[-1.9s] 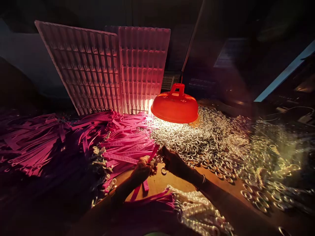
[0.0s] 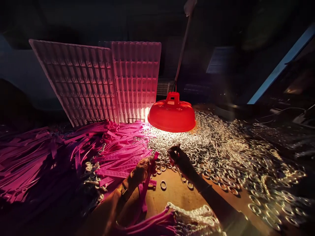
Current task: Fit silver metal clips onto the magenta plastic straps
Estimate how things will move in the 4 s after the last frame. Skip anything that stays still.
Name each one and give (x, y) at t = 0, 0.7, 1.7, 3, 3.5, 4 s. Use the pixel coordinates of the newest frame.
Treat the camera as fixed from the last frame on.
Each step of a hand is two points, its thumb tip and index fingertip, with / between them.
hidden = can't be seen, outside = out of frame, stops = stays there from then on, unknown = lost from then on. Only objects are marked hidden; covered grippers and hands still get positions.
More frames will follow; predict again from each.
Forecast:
magenta plastic strap: (147, 178) (149, 188) (145, 192) outside (148, 217) (135, 225)
silver metal clip: (173, 152) (166, 165) (161, 169) outside (174, 209) (172, 210)
left hand: (155, 157)/(157, 161) (161, 169)/(158, 171) (164, 170)/(162, 177) outside (153, 210)/(143, 219) (105, 228)/(104, 223)
right hand: (169, 151)/(170, 152) (169, 159)/(167, 166) (160, 161)/(163, 165) outside (176, 209)/(177, 222) (169, 231)/(165, 216)

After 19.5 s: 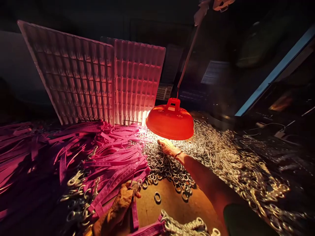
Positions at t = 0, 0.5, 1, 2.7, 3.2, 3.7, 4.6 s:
magenta plastic strap: hidden hidden (143, 196) (134, 206) (136, 209) (138, 213) outside
silver metal clip: hidden (165, 171) (154, 185) hidden hidden hidden hidden
silver metal clip: hidden hidden hidden (162, 166) (156, 182) (154, 180) outside
right hand: (161, 146)/(162, 145) (165, 176)/(162, 171) (155, 189)/(153, 184) (160, 165)/(161, 166) (159, 174)/(158, 180) (153, 179)/(157, 183) unknown

